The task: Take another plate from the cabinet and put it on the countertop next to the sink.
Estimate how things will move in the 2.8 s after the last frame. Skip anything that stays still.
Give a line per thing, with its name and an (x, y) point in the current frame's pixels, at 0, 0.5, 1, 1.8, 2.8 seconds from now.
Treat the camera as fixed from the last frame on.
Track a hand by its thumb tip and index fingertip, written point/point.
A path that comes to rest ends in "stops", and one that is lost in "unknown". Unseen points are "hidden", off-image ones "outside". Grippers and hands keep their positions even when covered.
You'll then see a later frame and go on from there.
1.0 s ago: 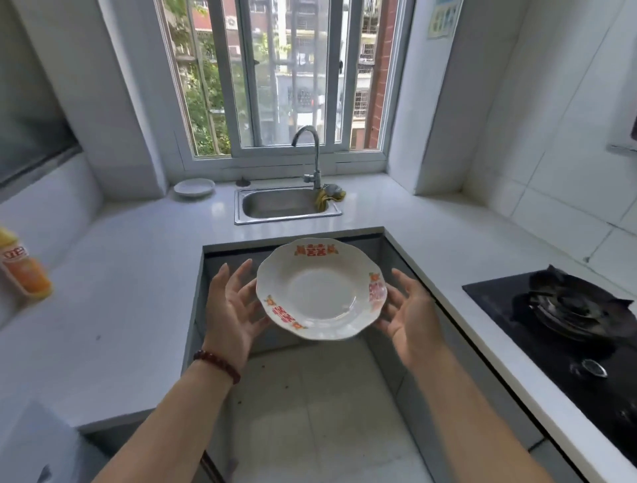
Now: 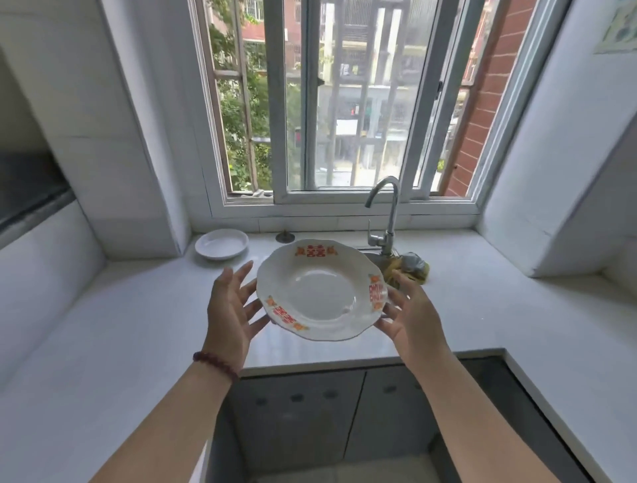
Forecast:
white scalloped plate with red and orange pattern: (321, 290) (264, 233) (241, 215) (224, 226) (222, 238)
left hand: (230, 268)/(254, 261) (199, 216)/(216, 216) (193, 204)/(204, 205) (192, 219)/(201, 217) (188, 236)/(199, 232)
right hand: (396, 276)/(386, 270) (314, 222)/(305, 222) (276, 201)/(275, 204) (258, 217)/(252, 221) (254, 227)/(250, 232)

